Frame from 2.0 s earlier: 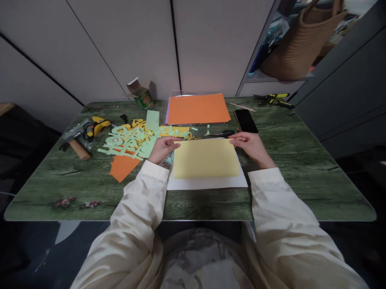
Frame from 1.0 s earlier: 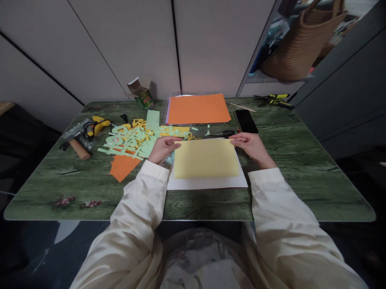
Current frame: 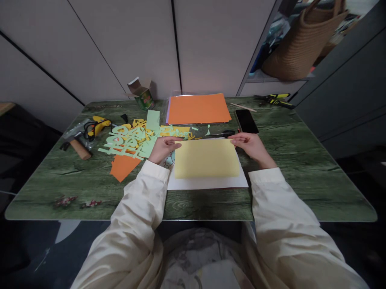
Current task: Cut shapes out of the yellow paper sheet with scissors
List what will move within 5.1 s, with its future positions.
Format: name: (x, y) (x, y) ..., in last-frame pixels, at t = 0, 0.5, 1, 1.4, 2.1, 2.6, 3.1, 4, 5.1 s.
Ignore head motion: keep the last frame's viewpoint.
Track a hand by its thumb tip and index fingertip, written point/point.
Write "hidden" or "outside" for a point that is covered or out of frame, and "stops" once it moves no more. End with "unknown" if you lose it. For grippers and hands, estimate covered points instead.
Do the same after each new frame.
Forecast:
yellow paper sheet: (206, 158) (208, 161) (207, 159) (208, 158) (210, 160) (208, 163) (206, 163) (207, 162) (213, 170)
left hand: (182, 145)/(182, 141) (181, 150)/(189, 145) (186, 149)/(191, 148) (191, 154)/(193, 153) (201, 172)/(195, 153) (198, 180)/(195, 155) (179, 177)/(198, 152) (180, 179)/(199, 152) (204, 192)/(206, 174)
right hand: (232, 142)/(229, 138) (229, 145)/(221, 143) (226, 146)/(221, 144) (226, 146)/(221, 144) (200, 188)/(194, 175) (213, 192)/(221, 177) (223, 189)/(232, 176) (233, 187)/(237, 184) (208, 187)/(204, 183)

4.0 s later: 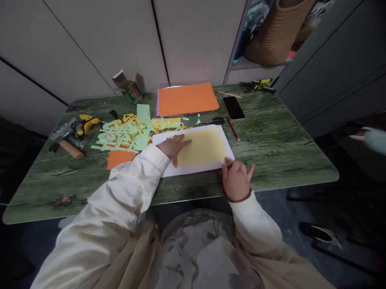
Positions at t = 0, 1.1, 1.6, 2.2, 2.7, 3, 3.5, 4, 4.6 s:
yellow paper sheet: (199, 149) (203, 152) (202, 149) (241, 148) (199, 126) (192, 123) (188, 137) (199, 147) (200, 143)
left hand: (175, 166)/(191, 141) (197, 172)/(198, 157) (185, 158)/(185, 156) unknown
right hand: (223, 166)/(227, 164) (200, 168)/(197, 165) (223, 154)/(219, 155) (259, 141)/(258, 141) (228, 131)/(227, 132) (221, 127)/(221, 128) (210, 136)/(209, 137) (217, 130)/(217, 133) (218, 131)/(221, 134)

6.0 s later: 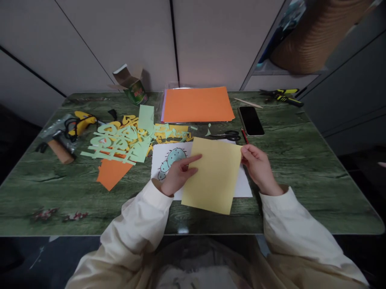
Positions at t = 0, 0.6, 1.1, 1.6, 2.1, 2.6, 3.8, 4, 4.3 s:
yellow paper sheet: (213, 174) (210, 173) (209, 170) (210, 164) (212, 161) (211, 161) (205, 154) (206, 155) (206, 150)
left hand: (197, 169)/(200, 156) (196, 168)/(197, 154) (195, 165)/(193, 150) (192, 166)/(189, 145) (196, 169)/(193, 146) (195, 168)/(195, 150) (190, 161)/(185, 143) stops
right hand: (242, 149)/(240, 154) (233, 155)/(235, 158) (228, 158)/(232, 163) (229, 158)/(228, 163) (232, 155)/(231, 159) (232, 154)/(234, 162) (230, 158)/(238, 169) (230, 160)/(240, 170) (234, 162)/(241, 173)

